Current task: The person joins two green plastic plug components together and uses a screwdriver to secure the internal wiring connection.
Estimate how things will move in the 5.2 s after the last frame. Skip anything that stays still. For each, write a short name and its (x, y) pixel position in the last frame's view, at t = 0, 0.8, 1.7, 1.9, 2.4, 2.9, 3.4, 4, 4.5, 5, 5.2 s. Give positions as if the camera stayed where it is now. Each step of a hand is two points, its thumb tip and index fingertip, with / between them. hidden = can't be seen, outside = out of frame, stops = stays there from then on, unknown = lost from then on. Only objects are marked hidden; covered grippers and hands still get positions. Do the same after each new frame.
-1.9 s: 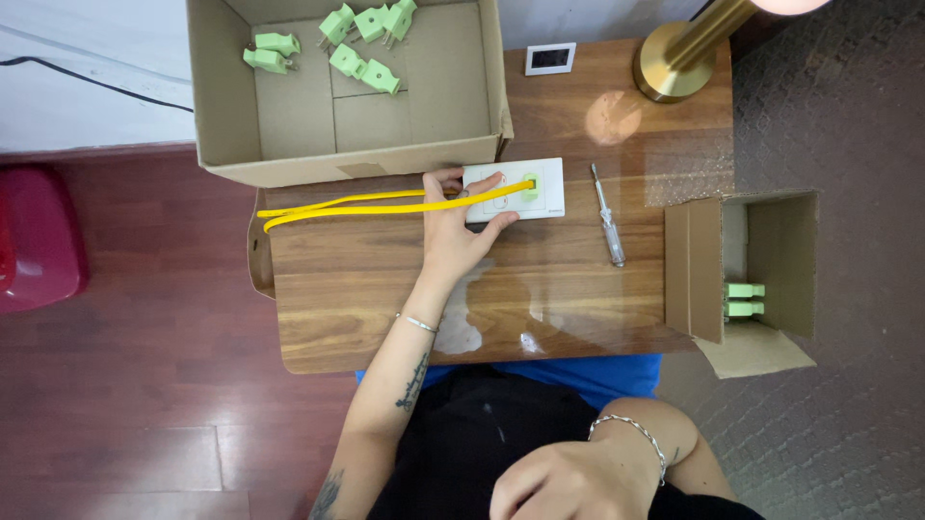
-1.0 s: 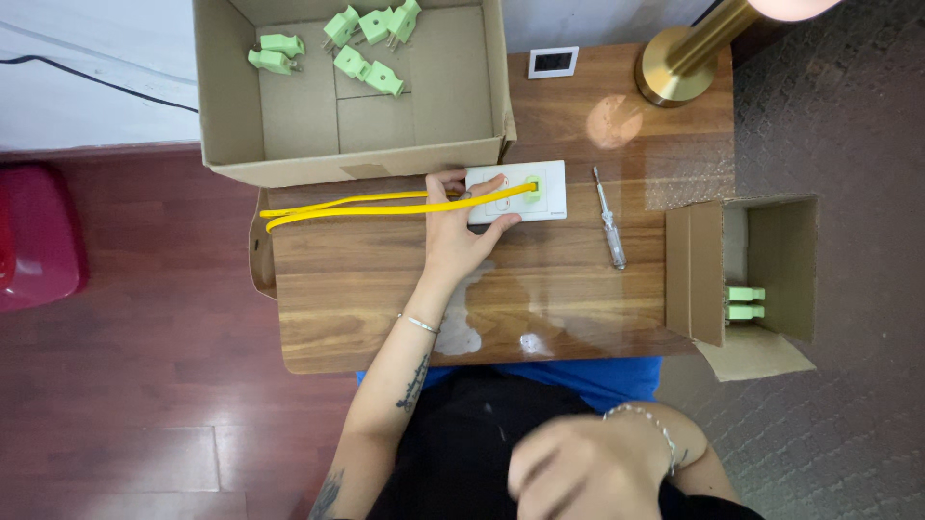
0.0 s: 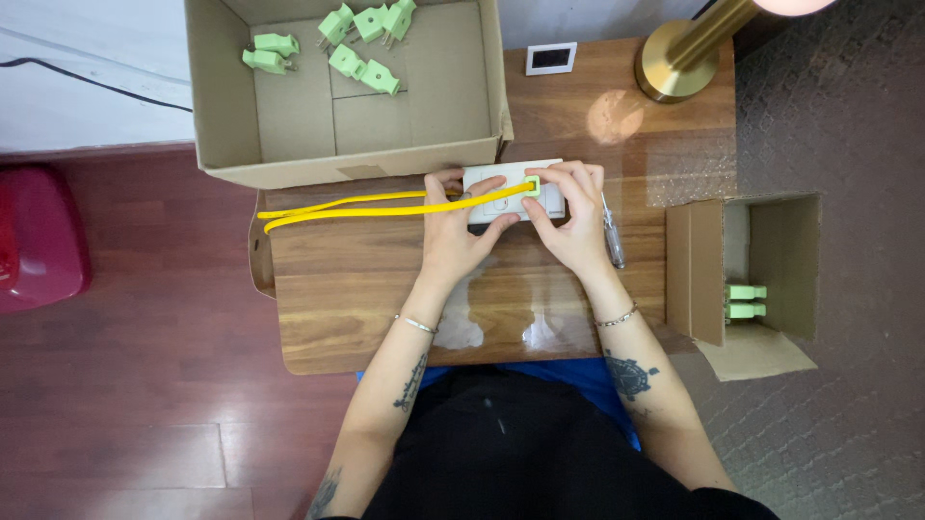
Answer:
left hand: (517, 217)/(502, 178) (517, 217)/(503, 176) (503, 198)/(487, 171) (504, 198)/(487, 170) (508, 198)/(486, 171) (521, 223)/(494, 169) stops

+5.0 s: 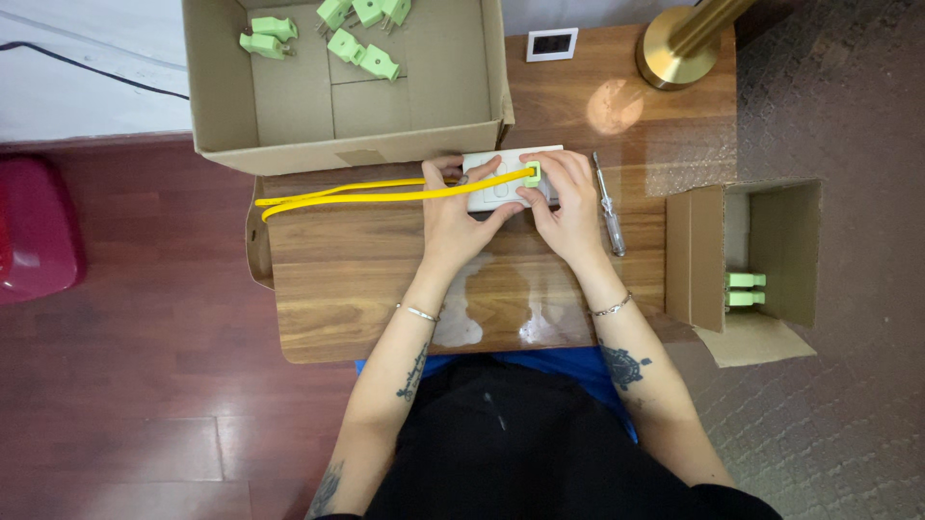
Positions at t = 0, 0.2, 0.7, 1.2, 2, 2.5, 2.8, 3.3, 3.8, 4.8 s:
green plug body: (532, 173) (531, 173) (534, 174) (556, 187) (521, 258) (525, 251) stops
clear-handled screwdriver: (607, 205) (607, 205) (607, 205) (607, 205) (607, 205) (607, 205) (611, 208) (620, 214) (578, 236) (542, 235)
yellow cable: (347, 198) (347, 198) (348, 200) (358, 199) (353, 233) stops
left hand: (522, 208)/(499, 156) (522, 208)/(500, 157) (523, 208)/(500, 158) (524, 213)/(500, 161) (508, 271)/(512, 255) (515, 263)/(516, 247) stops
right hand: (518, 184)/(524, 160) (518, 184)/(525, 160) (521, 183)/(528, 161) (545, 200)/(551, 171) (519, 269)/(521, 254) (573, 245)/(576, 230) (607, 229)/(629, 223) (623, 222)/(641, 224) (549, 237)/(572, 231) (520, 234)/(540, 227)

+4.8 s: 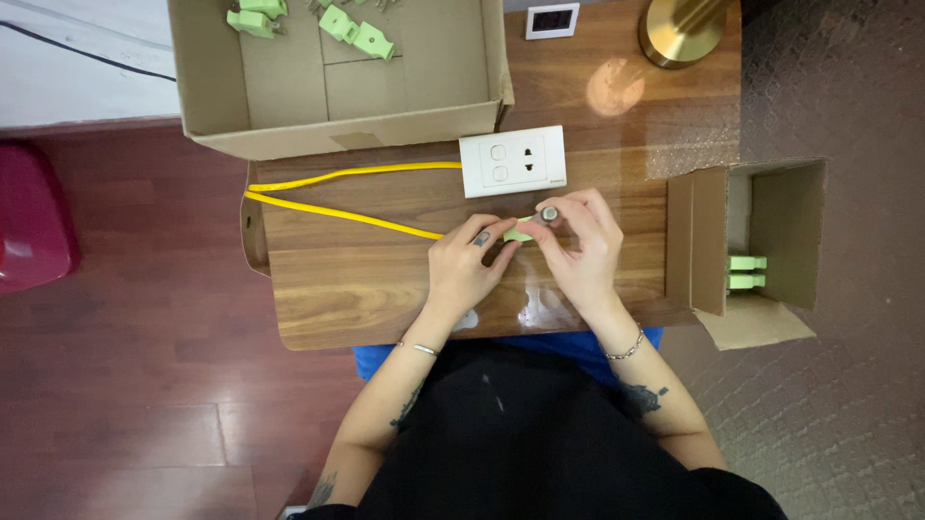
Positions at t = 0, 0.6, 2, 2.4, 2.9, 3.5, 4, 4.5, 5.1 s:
right hand: (521, 217)/(541, 210) (546, 226)/(524, 230) (528, 236)/(525, 222) (520, 255)/(530, 217) (534, 226)/(511, 210) (526, 233)/(521, 219) (518, 242)/(534, 215) (539, 219)/(519, 204) (516, 241)/(526, 220)

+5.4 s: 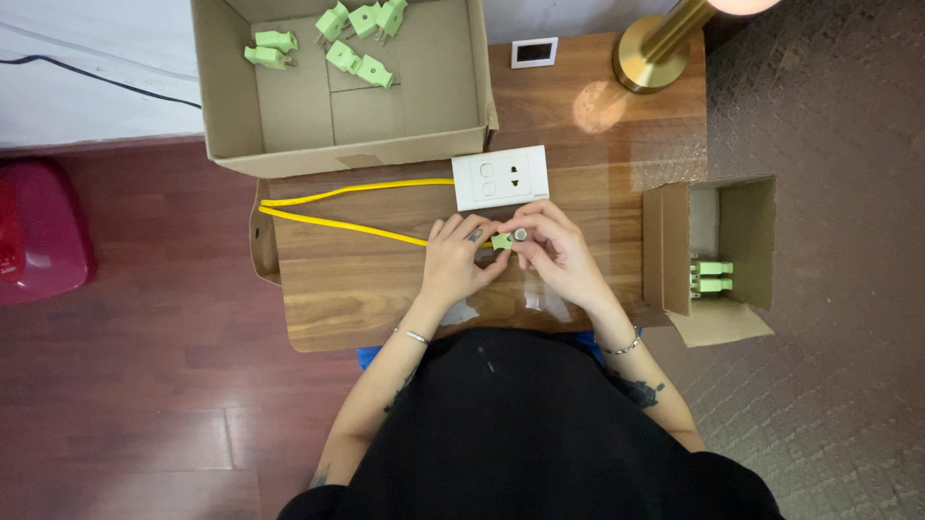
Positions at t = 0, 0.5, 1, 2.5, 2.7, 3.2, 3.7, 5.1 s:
green plug cover: hidden hidden hidden hidden hidden (507, 252) (506, 252) (523, 228)
clear-handled screwdriver: (517, 235) (545, 233) (600, 200) (586, 186) stops
left hand: (504, 253)/(504, 229) (505, 253)/(504, 229) (507, 253)/(505, 230) (506, 255)/(505, 233) (503, 264)/(504, 241) (500, 265)/(503, 241) (480, 258)/(484, 254) (481, 255)/(483, 254)
right hand: (514, 241)/(504, 228) (538, 235)/(540, 220) (599, 212)/(608, 212) (541, 229)/(534, 223) (525, 245)/(521, 238) (511, 259)/(513, 242) (513, 263)/(511, 243) (536, 233)/(530, 224)

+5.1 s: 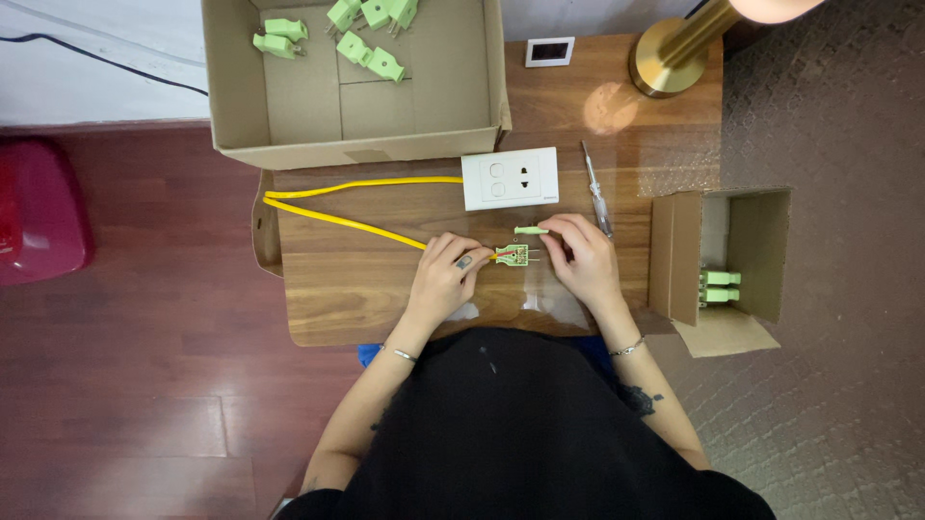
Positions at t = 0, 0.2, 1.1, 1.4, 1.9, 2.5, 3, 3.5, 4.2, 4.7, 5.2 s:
green plug cover: (530, 230) (528, 232) (523, 233) (532, 227) (545, 221) stops
right hand: (543, 235)/(538, 226) (541, 236)/(535, 226) (540, 237)/(528, 230) (545, 233)/(536, 224) (555, 234)/(547, 226) (536, 252)/(536, 250) (545, 247)/(543, 245) (552, 243)/(550, 241) (533, 264)/(534, 259) (543, 252)/(542, 249) (549, 249)/(550, 248)

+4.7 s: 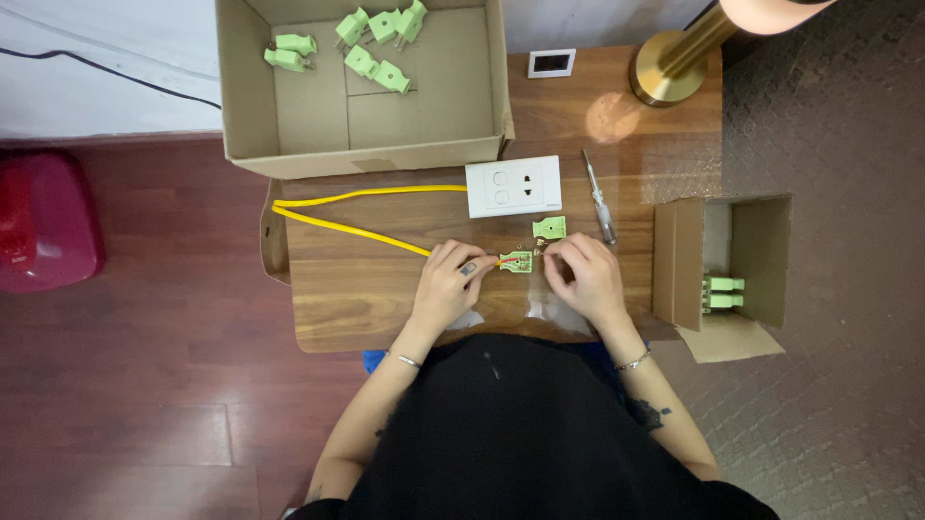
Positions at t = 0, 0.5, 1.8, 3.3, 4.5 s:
left hand: (491, 262)/(494, 262) (491, 262)/(495, 262) (500, 236)/(513, 233) (517, 274)/(514, 247) (514, 270)/(513, 249)
right hand: (547, 259)/(546, 256) (552, 255)/(554, 254) (529, 272)/(533, 253) (556, 255)/(554, 251) (537, 264)/(535, 262)

